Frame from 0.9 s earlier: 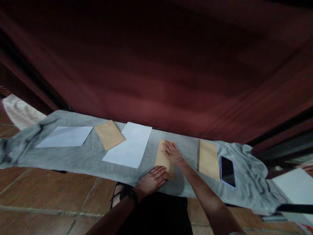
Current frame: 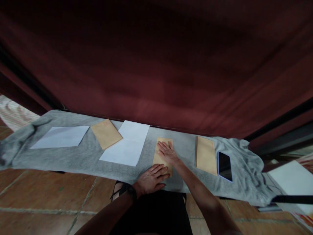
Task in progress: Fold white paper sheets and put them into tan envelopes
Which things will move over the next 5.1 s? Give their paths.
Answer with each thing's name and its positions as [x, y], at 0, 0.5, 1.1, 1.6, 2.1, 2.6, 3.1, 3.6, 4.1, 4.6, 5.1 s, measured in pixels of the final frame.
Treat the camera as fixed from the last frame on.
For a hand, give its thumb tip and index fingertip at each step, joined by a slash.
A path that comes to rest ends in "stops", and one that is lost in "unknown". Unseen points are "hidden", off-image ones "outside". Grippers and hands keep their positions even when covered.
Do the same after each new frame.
tan envelope: [163, 157] [163, 157] [164, 157] [165, 156] [165, 155] [164, 155] [165, 155] [168, 156] [175, 157] [191, 155] [212, 156]
left hand: [164, 186]/[170, 177] [164, 186]/[168, 179] [162, 183]/[166, 172] [172, 157]/[172, 148] [171, 155]/[172, 147] [161, 177]/[165, 167] [154, 174]/[161, 170] unknown
right hand: [159, 152]/[157, 145] [160, 164]/[158, 156] [165, 182]/[164, 170] [169, 183]/[165, 175] [168, 182]/[164, 174] [169, 181]/[166, 172] [171, 173]/[171, 165] [174, 175]/[169, 176] [177, 174]/[175, 177] [192, 172]/[188, 175] [209, 169]/[210, 173]

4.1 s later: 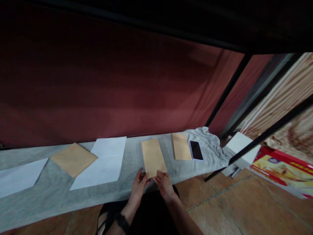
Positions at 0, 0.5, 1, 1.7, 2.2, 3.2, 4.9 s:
tan envelope: [154, 157] [165, 150] [183, 147] stops
white paper sheet: [103, 163] [103, 163] [103, 163] [103, 163] [103, 163] [103, 163] [132, 164]
left hand: [148, 173]/[146, 170] [156, 171]/[155, 169] [148, 175]/[150, 174] [148, 178]/[152, 175] [148, 179]/[152, 177] [148, 179]/[152, 178] [146, 180]/[151, 173]
right hand: [158, 171]/[157, 175] [170, 164]/[169, 169] [184, 158]/[186, 160] [185, 158]/[185, 160] [185, 158]/[184, 160] [183, 159]/[181, 161] [170, 166]/[169, 165]

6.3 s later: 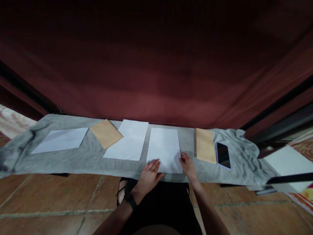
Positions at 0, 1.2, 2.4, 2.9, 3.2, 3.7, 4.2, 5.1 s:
left hand: [160, 173]/[160, 164] [156, 159]/[151, 149] [161, 165]/[157, 153] [165, 148]/[164, 141] [163, 142]/[164, 135] [161, 137]/[158, 130] [160, 135]/[156, 129] [167, 157]/[167, 148]
right hand: [181, 159]/[180, 154] [175, 160]/[180, 151] [177, 164]/[181, 155] [170, 147]/[169, 140] [165, 140]/[165, 136] [168, 136]/[171, 130] [174, 137]/[178, 132] [167, 158]/[169, 149]

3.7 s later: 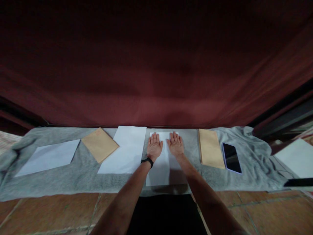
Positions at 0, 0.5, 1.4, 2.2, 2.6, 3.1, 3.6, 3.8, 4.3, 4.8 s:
left hand: [161, 142]/[157, 135] [160, 141]/[155, 134] [169, 166]/[169, 155] [158, 174]/[154, 162] [166, 178]/[164, 165] [159, 178]/[155, 165] [161, 176]/[160, 163] [168, 174]/[167, 163] [154, 172]/[149, 163] [151, 187]/[152, 172]
right hand: [169, 140]/[171, 134] [176, 141]/[180, 135] [170, 167]/[171, 156] [181, 170]/[184, 159] [173, 174]/[172, 163] [178, 176]/[181, 164] [179, 173]/[179, 162] [174, 173]/[173, 163] [186, 170]/[186, 162] [193, 182]/[187, 170]

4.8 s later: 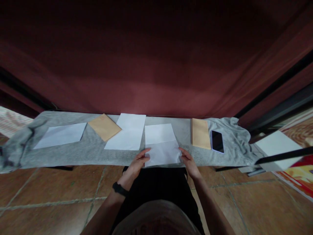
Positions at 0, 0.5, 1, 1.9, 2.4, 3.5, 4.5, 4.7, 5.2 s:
left hand: [149, 159]/[150, 150] [139, 153]/[146, 152] [149, 151]/[148, 142] [161, 145]/[163, 137] [158, 141]/[156, 134] [149, 146]/[150, 138] [156, 141]/[152, 134] [153, 142]/[149, 135] [160, 155]/[161, 145]
right hand: [182, 157]/[179, 149] [180, 157]/[179, 157] [180, 149]/[178, 150] [161, 141]/[160, 135] [164, 141]/[166, 135] [167, 142]/[169, 136] [172, 141]/[175, 135] [175, 142]/[177, 136] [161, 154]/[162, 145]

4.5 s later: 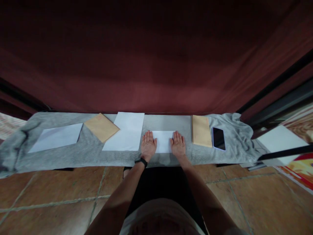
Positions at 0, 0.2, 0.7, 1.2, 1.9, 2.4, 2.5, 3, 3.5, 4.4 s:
left hand: [155, 140]/[151, 133] [153, 141]/[148, 134] [160, 155]/[161, 144] [153, 155]/[150, 146] [160, 145]/[160, 137] [160, 141]/[160, 134] [160, 141]/[160, 134] [158, 139]/[156, 132] [155, 142]/[151, 134] [150, 149]/[148, 141]
right hand: [172, 140]/[175, 133] [175, 141]/[177, 134] [161, 153]/[162, 144] [173, 153]/[177, 145] [164, 145]/[165, 138] [160, 139]/[162, 133] [161, 139]/[162, 133] [165, 139]/[169, 132] [170, 141]/[175, 134] [173, 148]/[174, 140]

